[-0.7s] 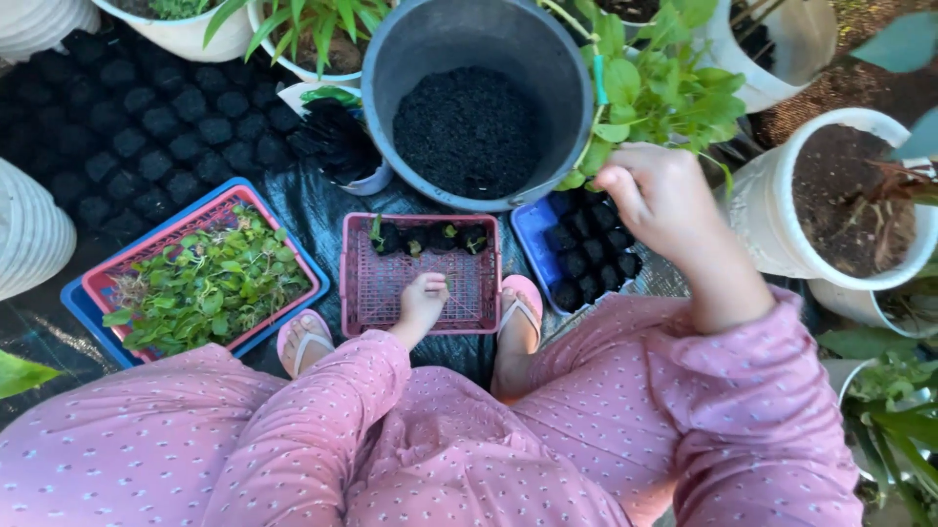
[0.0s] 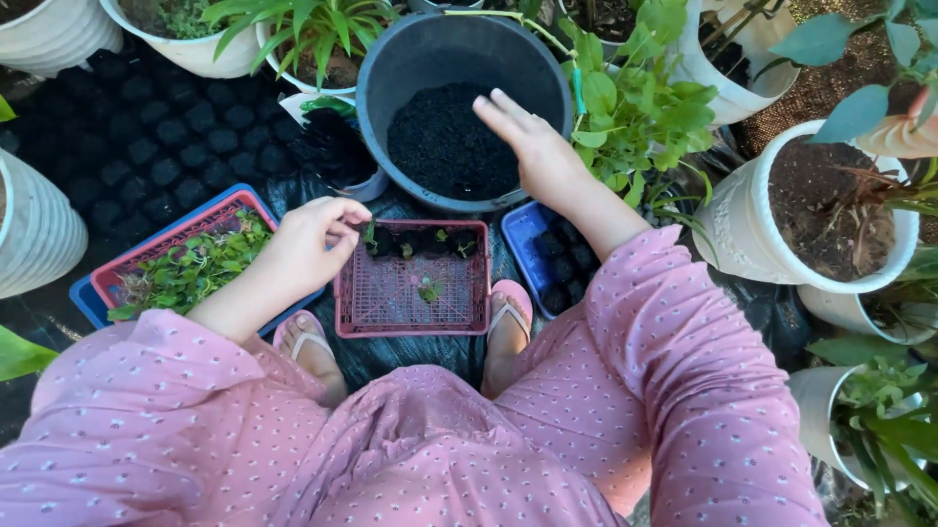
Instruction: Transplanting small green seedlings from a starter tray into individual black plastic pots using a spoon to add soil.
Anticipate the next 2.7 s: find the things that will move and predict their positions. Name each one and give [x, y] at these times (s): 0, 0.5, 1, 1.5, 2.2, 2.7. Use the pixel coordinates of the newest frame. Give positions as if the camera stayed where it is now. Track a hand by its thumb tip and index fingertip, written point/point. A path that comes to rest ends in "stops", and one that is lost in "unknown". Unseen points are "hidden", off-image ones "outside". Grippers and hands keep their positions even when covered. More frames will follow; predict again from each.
left hand: [351, 237]/[365, 215] [379, 235]/[394, 221] [387, 232]/[401, 219] [385, 243]/[402, 232] [372, 262]/[389, 246] [389, 263]/[404, 244]
right hand: [523, 156]/[476, 97] [561, 240]/[564, 240] [547, 247]/[554, 243] [547, 283]/[539, 282] [554, 284]/[554, 289] [560, 251]/[547, 254]

